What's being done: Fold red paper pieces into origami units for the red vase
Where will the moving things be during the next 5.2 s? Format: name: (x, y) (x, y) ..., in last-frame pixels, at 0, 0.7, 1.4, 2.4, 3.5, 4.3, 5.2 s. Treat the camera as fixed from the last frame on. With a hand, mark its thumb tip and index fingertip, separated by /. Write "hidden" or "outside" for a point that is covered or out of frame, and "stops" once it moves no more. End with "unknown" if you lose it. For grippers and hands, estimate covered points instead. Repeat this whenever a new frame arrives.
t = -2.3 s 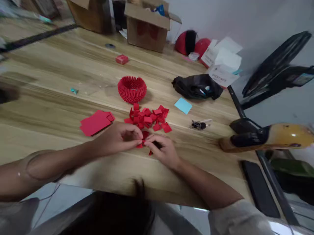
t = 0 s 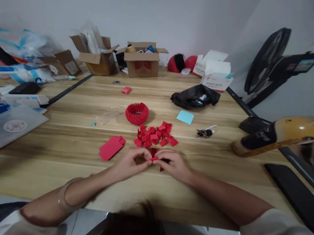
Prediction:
small red paper piece: (154, 159) (153, 158) (153, 158) (153, 151) (154, 151) (155, 152) (155, 154)
left hand: (153, 160)/(151, 162) (153, 161)/(152, 162) (154, 161)/(151, 163) (151, 153)/(151, 151) (153, 155)/(153, 153) (154, 157)/(154, 155) (153, 160)/(155, 161)
right hand: (153, 160)/(154, 164) (155, 158)/(154, 162) (155, 157)/(155, 161) (159, 154)/(153, 151) (155, 155)/(158, 154) (159, 150)/(154, 152) (156, 154)/(156, 157)

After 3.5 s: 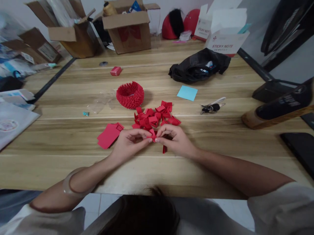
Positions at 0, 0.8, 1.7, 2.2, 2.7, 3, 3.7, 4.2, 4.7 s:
small red paper piece: (153, 136) (154, 138) (154, 139) (155, 140) (155, 140) (156, 141) (155, 141) (156, 142) (157, 145)
left hand: (153, 140)/(152, 138) (154, 143)/(154, 141) (153, 145)/(155, 146) (152, 145)/(154, 145) (152, 145)/(154, 144) (153, 146)/(155, 146) stops

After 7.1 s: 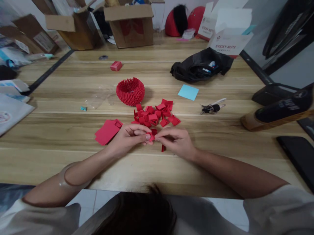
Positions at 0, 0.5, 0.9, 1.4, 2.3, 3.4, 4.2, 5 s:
small red paper piece: (152, 138) (151, 139) (151, 139) (153, 139) (149, 135) (153, 136) (128, 141) (141, 135)
left hand: (152, 138)/(152, 134) (151, 140)/(150, 136) (151, 141)/(148, 137) (154, 144)/(152, 145) (149, 136)/(145, 133) (153, 140)/(149, 138) (130, 118)/(134, 116) (141, 136)/(143, 132)
right hand: (157, 139)/(154, 140) (158, 141)/(155, 143) (157, 141)/(155, 143) (157, 139)/(157, 140) (157, 145)/(149, 146) (156, 137)/(155, 139) (160, 132)/(156, 131) (159, 134)/(155, 133)

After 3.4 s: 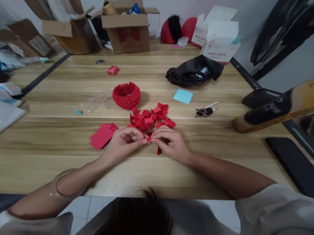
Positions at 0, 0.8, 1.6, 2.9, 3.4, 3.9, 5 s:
small red paper piece: (149, 139) (124, 145) (136, 139) (147, 143) (147, 144) (149, 144) (149, 140)
left hand: (148, 143)/(144, 141) (126, 122)/(130, 120) (136, 140)/(138, 136) (146, 144)/(147, 138) (147, 145)/(146, 136) (148, 149)/(147, 135) (146, 143)/(148, 137)
right hand: (152, 140)/(151, 143) (156, 136)/(152, 135) (154, 137)/(151, 136) (149, 146)/(148, 149) (150, 147)/(148, 148) (151, 147)/(148, 149) (152, 142)/(151, 142)

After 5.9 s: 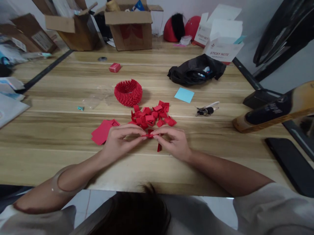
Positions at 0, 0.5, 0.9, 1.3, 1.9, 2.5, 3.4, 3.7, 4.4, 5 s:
left hand: (146, 138)/(148, 137) (146, 139)/(149, 139) (147, 141)/(150, 140) (146, 142)/(149, 141) (147, 142)/(149, 140) (148, 141)/(148, 140) (149, 143)/(146, 144) (149, 144)/(146, 146) (147, 143)/(147, 144) (146, 144)/(146, 146)
right hand: (155, 137)/(151, 136) (155, 136)/(152, 136) (155, 137)/(151, 136) (154, 137)/(151, 136) (154, 138)/(152, 138) (154, 139)/(153, 142) (154, 142)/(155, 146) (155, 142)/(158, 147) (153, 143)/(151, 147) (153, 146)/(149, 149)

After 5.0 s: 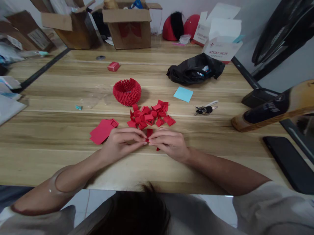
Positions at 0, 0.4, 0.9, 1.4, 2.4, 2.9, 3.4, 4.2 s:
folded red triangular origami unit: (158, 149) (158, 149) (158, 149) (158, 149) (158, 149) (158, 149) (158, 149) (157, 141)
left hand: (145, 143)/(145, 145) (146, 143)/(146, 142) (145, 141)/(144, 140) (147, 145)/(146, 146) (147, 147)/(149, 145) (146, 142)/(147, 140) (148, 145)/(147, 142) (145, 135)/(144, 136)
right hand: (152, 145)/(148, 148) (150, 141)/(148, 141) (152, 139)/(149, 143) (150, 144)/(149, 146) (152, 144)/(148, 146) (152, 139)/(150, 140) (152, 143)/(147, 144) (154, 141)/(148, 143)

